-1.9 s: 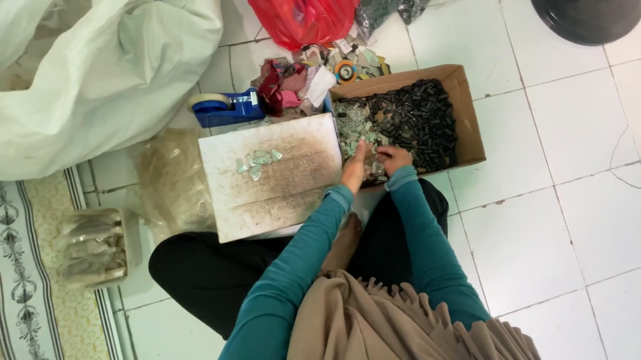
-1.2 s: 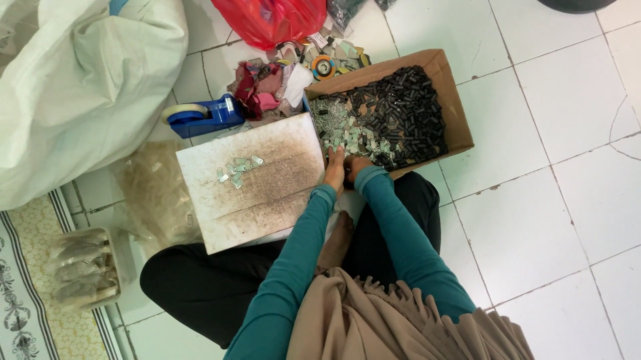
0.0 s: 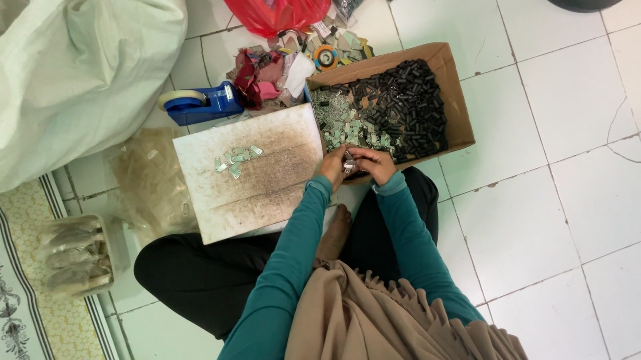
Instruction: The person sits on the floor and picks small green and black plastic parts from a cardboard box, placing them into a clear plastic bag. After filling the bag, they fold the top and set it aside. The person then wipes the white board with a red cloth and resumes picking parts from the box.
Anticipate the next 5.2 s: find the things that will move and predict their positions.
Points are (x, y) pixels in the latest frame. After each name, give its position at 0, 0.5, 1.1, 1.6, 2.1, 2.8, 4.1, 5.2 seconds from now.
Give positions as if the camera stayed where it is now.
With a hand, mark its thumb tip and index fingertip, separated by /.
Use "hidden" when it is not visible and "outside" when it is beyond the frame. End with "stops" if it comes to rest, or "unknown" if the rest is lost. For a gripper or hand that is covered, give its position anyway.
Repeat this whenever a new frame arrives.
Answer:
handful of small silvery-green plates: (350, 162) (349, 158) (350, 160) (349, 159) (310, 171) (232, 179) (223, 175) (223, 175)
left hand: (345, 140)/(355, 147) (337, 143)/(350, 145) (348, 147)/(352, 145) (344, 145)/(350, 145) (302, 157)/(311, 153) (195, 182)/(205, 172) (345, 143)/(329, 136) (340, 134)/(347, 136)
right hand: (354, 161)/(349, 150) (363, 160)/(356, 146) (358, 154)/(361, 142) (360, 151)/(362, 141) (315, 167)/(313, 155) (245, 173)/(234, 167) (342, 156)/(346, 137) (352, 144)/(351, 135)

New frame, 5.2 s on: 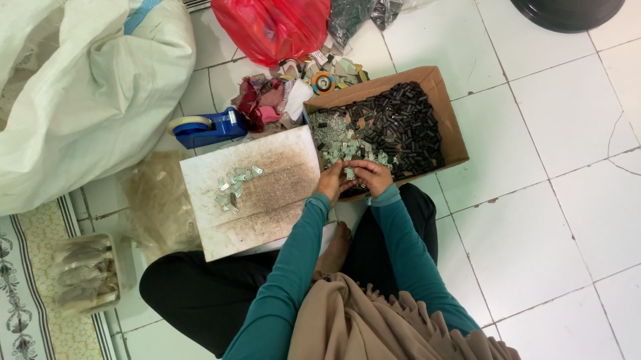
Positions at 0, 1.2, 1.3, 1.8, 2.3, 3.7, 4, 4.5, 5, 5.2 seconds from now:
small clear plastic bag: hidden hidden hidden hidden hidden (198, 231) (207, 228) (242, 251) (263, 245) (271, 249)
handful of small silvery-green plates: (350, 174) (345, 172) (339, 172) (260, 197) (246, 201) (257, 201) stops
left hand: (340, 159)/(348, 161) (343, 173)/(343, 162) (335, 173)/(336, 163) (265, 197)/(258, 186) (245, 205)/(232, 192) (182, 243)/(184, 241) (176, 243)/(179, 239) (175, 242)/(179, 235) (243, 255)/(241, 242) (254, 255)/(249, 242)
right hand: (353, 168)/(351, 160) (349, 172)/(348, 158) (344, 172)/(342, 158) (270, 191)/(258, 181) (276, 186)/(263, 180) (215, 219)/(218, 222) (206, 210)/(207, 210) (263, 239)/(252, 243) (283, 228)/(274, 214) (283, 235)/(278, 214)

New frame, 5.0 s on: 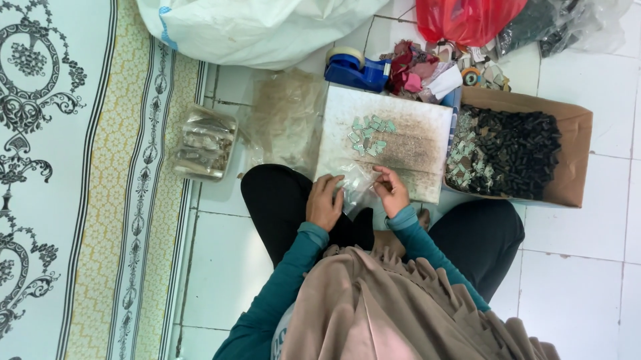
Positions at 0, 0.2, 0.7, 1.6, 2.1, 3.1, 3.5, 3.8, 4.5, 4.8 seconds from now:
small clear plastic bag: (356, 188) (358, 196) (359, 199) (348, 157) (359, 141) (381, 147) (378, 151) (374, 145) (362, 142) (357, 146)
left hand: (341, 188)/(343, 176) (343, 194)/(345, 180) (376, 220)/(361, 196) (333, 156)/(340, 136) (336, 125)/(346, 136) (356, 150)/(376, 130) (353, 155)/(369, 135) (354, 149)/(368, 131) (338, 146)/(352, 121) (332, 153)/(345, 130)
right hand: (376, 183)/(375, 167) (371, 190)/(377, 169) (366, 192)/(371, 170) (359, 150)/(356, 147) (365, 146)/(377, 142) (387, 130)/(390, 127) (407, 127)/(406, 126) (399, 133)/(396, 125) (390, 143)/(390, 134) (388, 140)/(390, 135)

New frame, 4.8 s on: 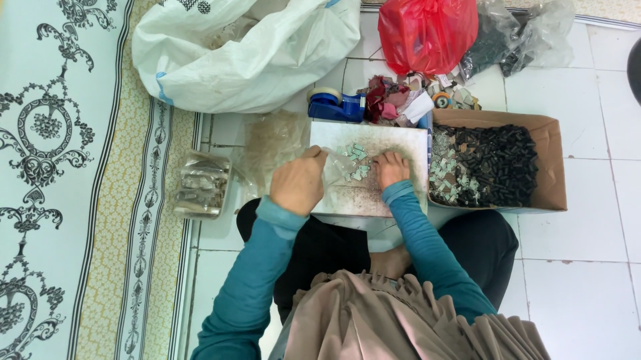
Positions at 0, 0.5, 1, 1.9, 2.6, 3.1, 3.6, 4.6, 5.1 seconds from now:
left hand: (315, 176)/(325, 155) (318, 176)/(327, 161) (313, 171)/(324, 151) (320, 179)/(328, 164) (310, 172)/(320, 145) (318, 182)/(322, 162) (318, 171)/(325, 158) (325, 171)/(332, 156) (330, 179)/(334, 165)
right hand: (375, 163)/(376, 159) (375, 157)/(379, 154) (370, 136)/(372, 130) (362, 155)/(364, 153) (359, 147)/(358, 141) (343, 156)/(345, 154) (362, 143)/(361, 141) (350, 154)/(352, 151) (362, 144)/(360, 142)

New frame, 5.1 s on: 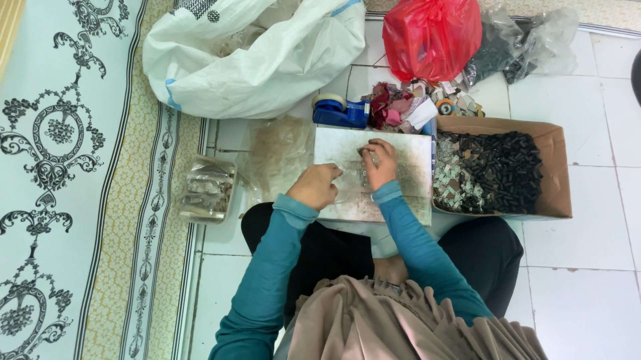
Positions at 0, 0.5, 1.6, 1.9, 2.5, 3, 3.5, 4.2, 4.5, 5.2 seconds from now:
small clear plastic bag: (348, 183) (344, 175) (341, 178) (343, 177) (345, 184) (346, 181) (345, 175) (345, 177) (346, 184) (340, 169)
left hand: (335, 185)/(339, 171) (326, 173)/(332, 155) (328, 180)/(333, 160) (331, 180)/(335, 159) (334, 192)/(339, 172) (331, 189)/(337, 165) (328, 181)/(334, 154) (328, 186)/(335, 158) (332, 192)/(336, 175) (326, 174)/(329, 148)
right hand: (366, 150)/(364, 148) (378, 145)/(374, 138) (383, 154)/(383, 151) (352, 164)/(353, 154) (361, 155)/(364, 150) (369, 146)/(369, 145) (380, 145)/(378, 138) (369, 170)/(373, 168) (381, 165)/(382, 161) (368, 148)/(366, 142)

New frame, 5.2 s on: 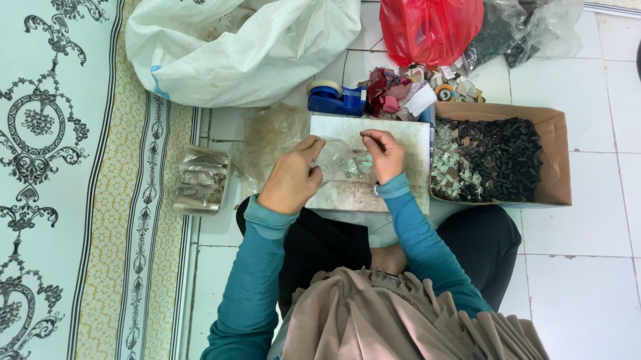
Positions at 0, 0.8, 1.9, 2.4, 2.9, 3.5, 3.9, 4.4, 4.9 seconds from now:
small clear plastic bag: (335, 160) (338, 168) (334, 170) (336, 167) (336, 162) (336, 171) (341, 172) (345, 165) (354, 167)
left hand: (320, 165)/(322, 138) (324, 175)/(328, 150) (321, 174)/(323, 146) (320, 175)/(322, 153) (321, 166)/(324, 138) (326, 177)/(330, 151) (327, 178)/(331, 155) (328, 174)/(334, 145) (337, 174)/(346, 144)
right hand: (364, 137)/(362, 131) (367, 150)/(368, 147) (352, 169)/(355, 165) (363, 149)/(368, 143) (356, 144)/(360, 137) (350, 172)/(345, 162) (366, 159)/(369, 155) (371, 169)/(373, 161) (379, 165)/(385, 161)

